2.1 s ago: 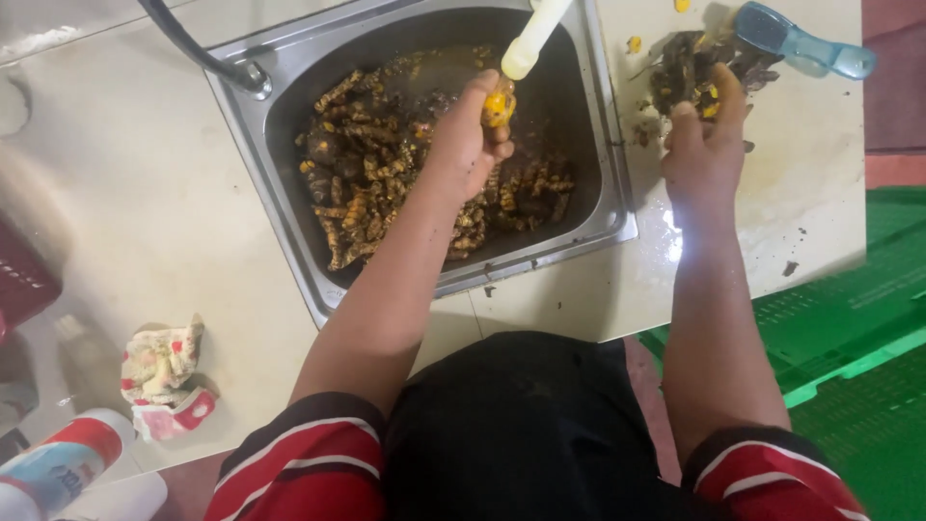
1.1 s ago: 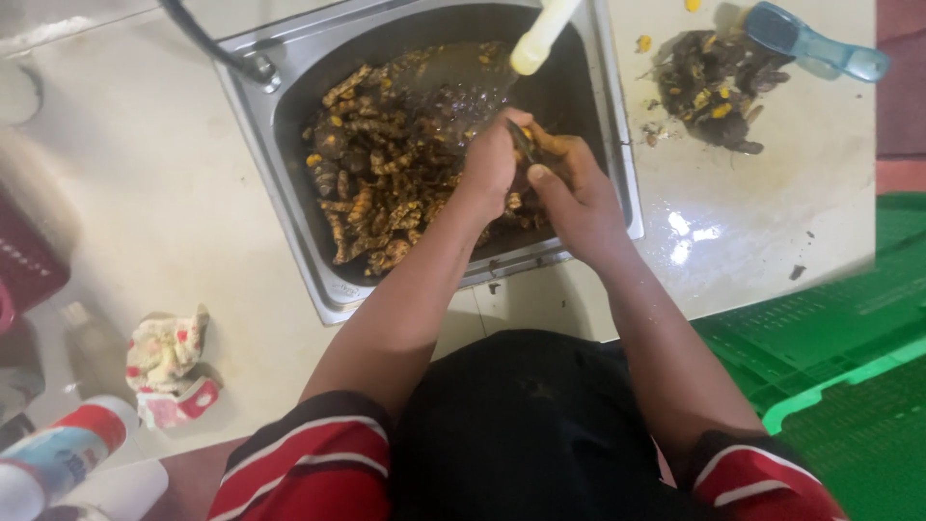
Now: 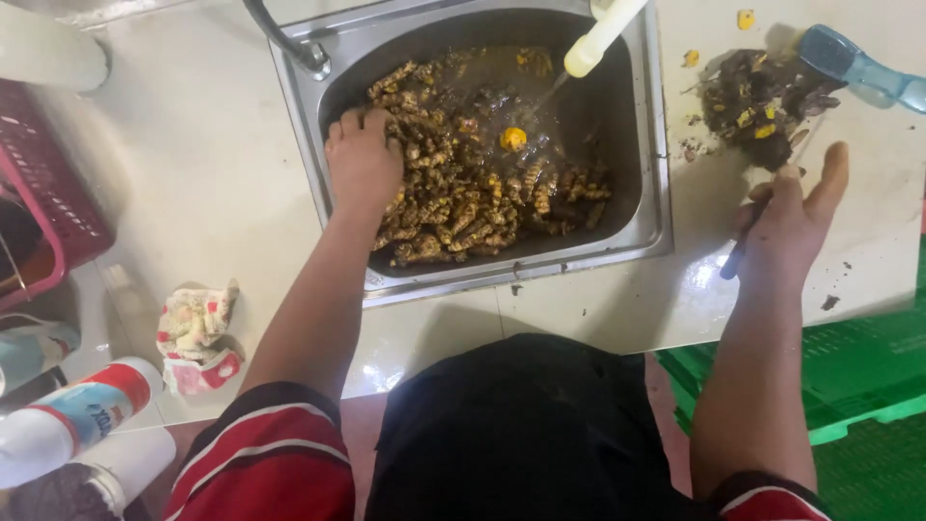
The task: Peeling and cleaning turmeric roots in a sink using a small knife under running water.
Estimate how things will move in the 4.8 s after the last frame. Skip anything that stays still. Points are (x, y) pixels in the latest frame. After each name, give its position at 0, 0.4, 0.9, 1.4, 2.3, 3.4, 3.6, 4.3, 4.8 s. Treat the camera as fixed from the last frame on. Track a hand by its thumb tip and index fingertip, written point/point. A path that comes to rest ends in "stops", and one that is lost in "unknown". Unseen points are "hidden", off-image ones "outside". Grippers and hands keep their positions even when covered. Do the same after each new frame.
small knife: (744, 239) (715, 226) (741, 168) (554, 145) (565, 144) (562, 152) (545, 152) (551, 138) (610, 222)
round dark turmeric root: (508, 112) (562, 106) (550, 91) (563, 122) (566, 117) (571, 122) (567, 128) (567, 139) (574, 139)
left hand: (392, 140)/(384, 108) (550, 79)/(568, 96) (530, 39)/(564, 67) (565, 102)/(554, 116) (546, 106)/(574, 136) (548, 70)/(583, 103) (560, 79)/(581, 112) (547, 105)/(574, 119) (561, 106)/(587, 107)
right hand: (792, 171)/(843, 148) (751, 182)/(765, 156) (723, 180)/(750, 147) (574, 182)/(589, 118) (577, 170)/(576, 152) (583, 177)/(597, 115) (565, 180)/(578, 118) (566, 167)/(574, 129) (636, 131)/(617, 147)

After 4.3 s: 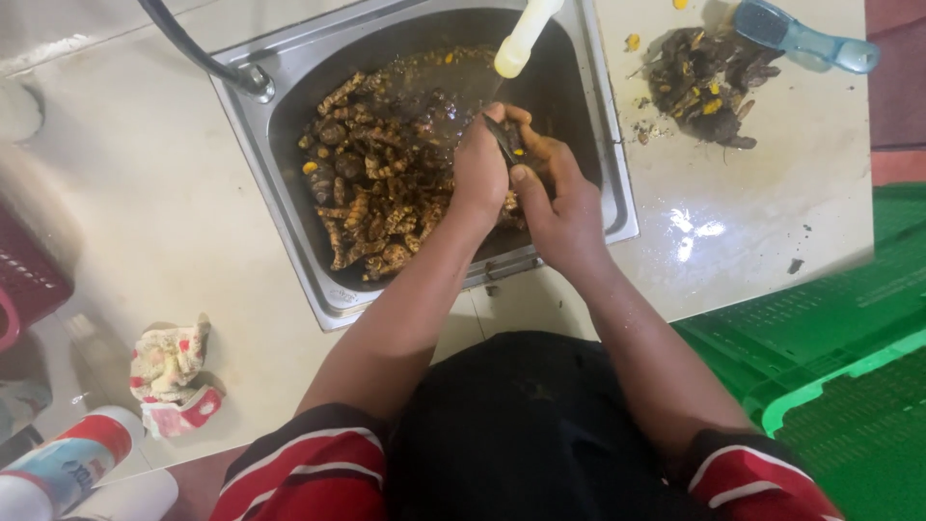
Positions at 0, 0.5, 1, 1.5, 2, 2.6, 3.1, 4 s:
small knife: (502, 142) (570, 218) (539, 183) (509, 149) (514, 142) (620, 195) (524, 143) (541, 116)
round dark turmeric root: (515, 142) (520, 143) (518, 130) (520, 133) (525, 141) (519, 144) (526, 126) hidden
left hand: (497, 108)/(526, 119) (510, 108)/(536, 106) (508, 85)/(536, 100) (504, 101)/(531, 112) (500, 112)/(528, 120) (504, 101)/(537, 119) (499, 98)/(528, 112) (526, 125)/(536, 127)
right hand: (520, 169)/(524, 130) (582, 126)/(567, 143) (580, 154)/(612, 93) (530, 179)/(542, 120) (529, 168)/(532, 130) (615, 116)/(615, 121) (545, 169)/(561, 104) (552, 148)/(553, 124)

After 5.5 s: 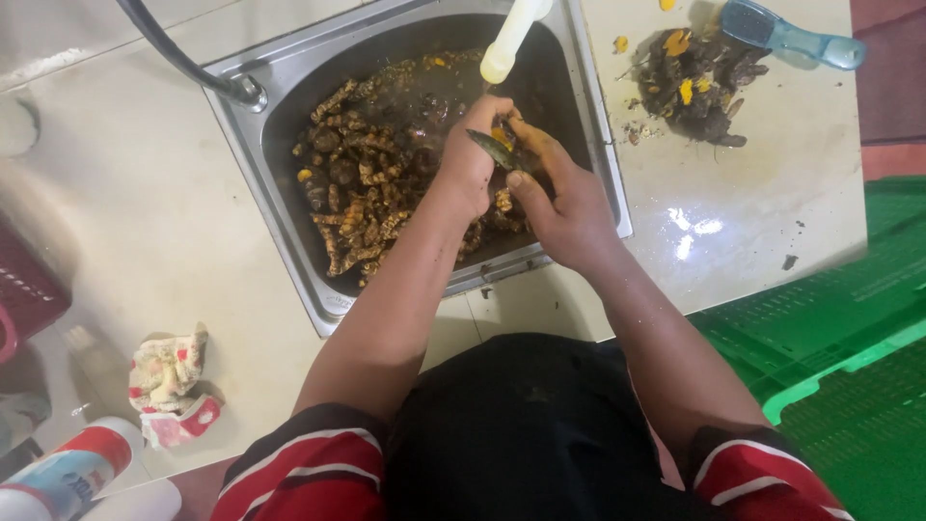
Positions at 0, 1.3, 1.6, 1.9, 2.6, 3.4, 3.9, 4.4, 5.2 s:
small knife: (495, 151) hidden (499, 146) (502, 140) (648, 179) (498, 135) (502, 146) stops
round dark turmeric root: (502, 136) (505, 118) (508, 124) (513, 133) (495, 117) (503, 124) (502, 137) (500, 143) (494, 122)
left hand: (509, 102)/(508, 123) (500, 85)/(517, 102) (506, 88)/(521, 106) (509, 99)/(527, 114) (476, 81)/(511, 93) (496, 97)/(513, 109) (497, 111)/(509, 120) (502, 114)/(523, 130) (481, 91)/(497, 110)
right hand: (515, 174)/(517, 125) (627, 132)/(659, 67) (521, 171)/(526, 111) (521, 169)/(525, 126) (675, 97)/(678, 74) (514, 161)/(524, 105) (519, 171)/(515, 128) (523, 168)/(519, 132) (634, 134)/(689, 77)

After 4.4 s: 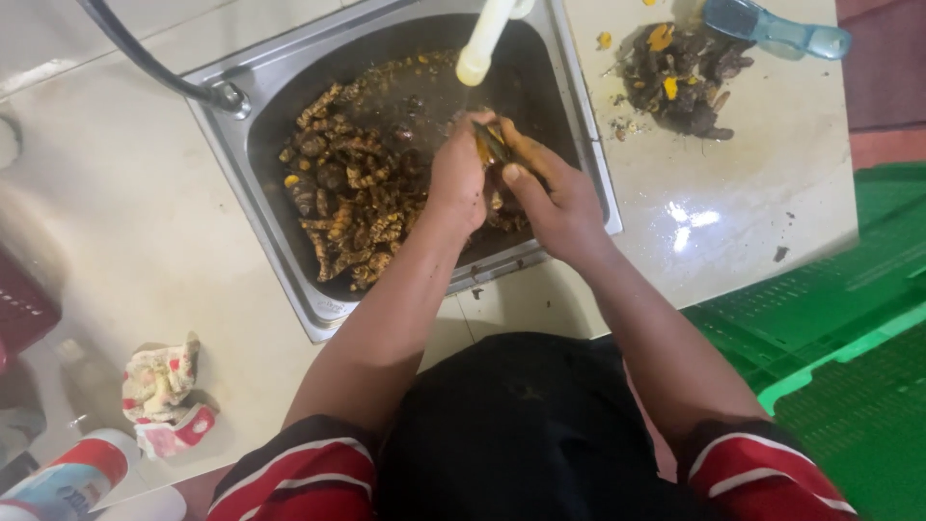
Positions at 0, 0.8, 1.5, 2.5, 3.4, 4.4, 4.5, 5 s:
small knife: (495, 145) (491, 146) (488, 148) (492, 147) (508, 158) hidden hidden (484, 149)
round dark turmeric root: (488, 145) (480, 123) (487, 127) (482, 148) (488, 149) (477, 121) (487, 127) (496, 132)
left hand: (488, 115)/(510, 131) (466, 93)/(483, 112) (482, 103)/(484, 123) (469, 124)/(492, 138) (483, 119)/(505, 130) (463, 82)/(494, 109) (476, 86)/(505, 113) (496, 104)/(502, 120)
right hand: (509, 169)/(504, 133) (620, 132)/(673, 74) (508, 176)/(511, 122) (511, 170)/(506, 137) (519, 173)/(506, 150) (607, 141)/(623, 90) (546, 159)/(565, 99) (502, 174)/(510, 120)

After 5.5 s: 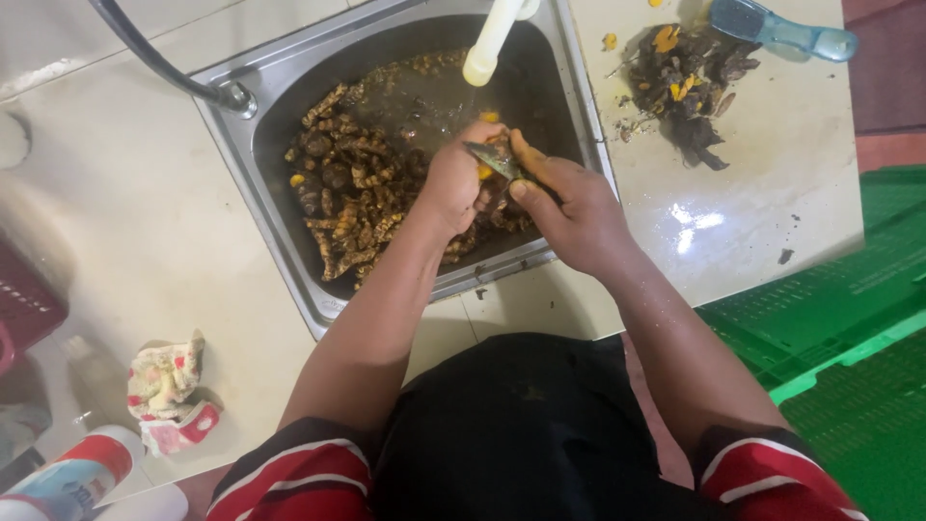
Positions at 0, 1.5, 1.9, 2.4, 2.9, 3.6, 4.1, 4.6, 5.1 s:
small knife: (498, 162) (564, 226) (660, 156) (492, 146) (500, 152) (535, 125) (511, 134) (484, 144) (489, 151)
round dark turmeric root: (491, 159) (515, 171) (483, 129) (501, 130) (491, 158) (521, 155) (477, 113) (495, 130) (495, 135)
left hand: (501, 126)/(505, 153) (503, 131)/(528, 139) (471, 97)/(491, 114) (497, 102)/(509, 113) (493, 120)/(505, 139) (509, 125)/(524, 140) (467, 88)/(483, 95) (480, 88)/(485, 76) (481, 99)/(503, 128)
right hand: (519, 190)/(515, 149) (554, 159)/(544, 151) (687, 97)/(673, 113) (510, 174)/(516, 114) (517, 182)/(511, 142) (549, 145)/(543, 127) (641, 139)/(675, 75) (504, 168)/(513, 106) (507, 175)/(509, 123)

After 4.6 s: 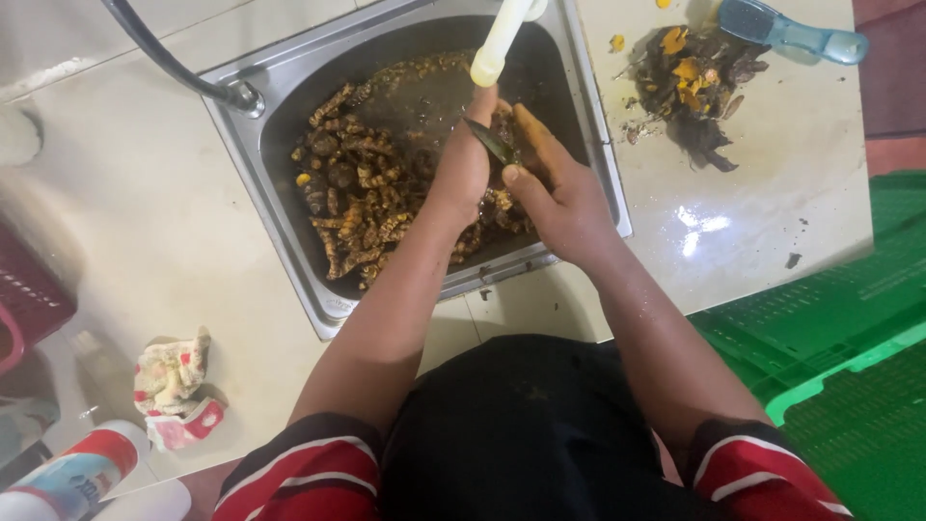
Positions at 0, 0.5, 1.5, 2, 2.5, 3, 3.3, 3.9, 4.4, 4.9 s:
small knife: (492, 145) (497, 152) (502, 146) (523, 122) (507, 130) (489, 139) (492, 143) (515, 140) (533, 146) hidden
round dark turmeric root: (502, 130) (502, 136) (501, 137) (517, 155) (481, 113) (505, 120) (509, 127) (511, 152) (522, 154) (485, 105)
left hand: (488, 88)/(493, 76) (489, 100)/(510, 129) (492, 98)/(506, 122) (511, 116)/(532, 125) (459, 74)/(497, 112) (496, 76)/(518, 107) (498, 88)/(515, 127) (510, 103)/(523, 117) (515, 116)/(530, 119) (474, 74)/(509, 96)
right hand: (511, 169)/(521, 107) (514, 176)/(517, 124) (517, 173)/(515, 133) (538, 144)/(532, 128) (669, 133)/(695, 90) (510, 165)/(526, 95) (514, 169)/(521, 104) (533, 168)/(521, 123) (545, 163)/(535, 143) (691, 119)/(714, 110)

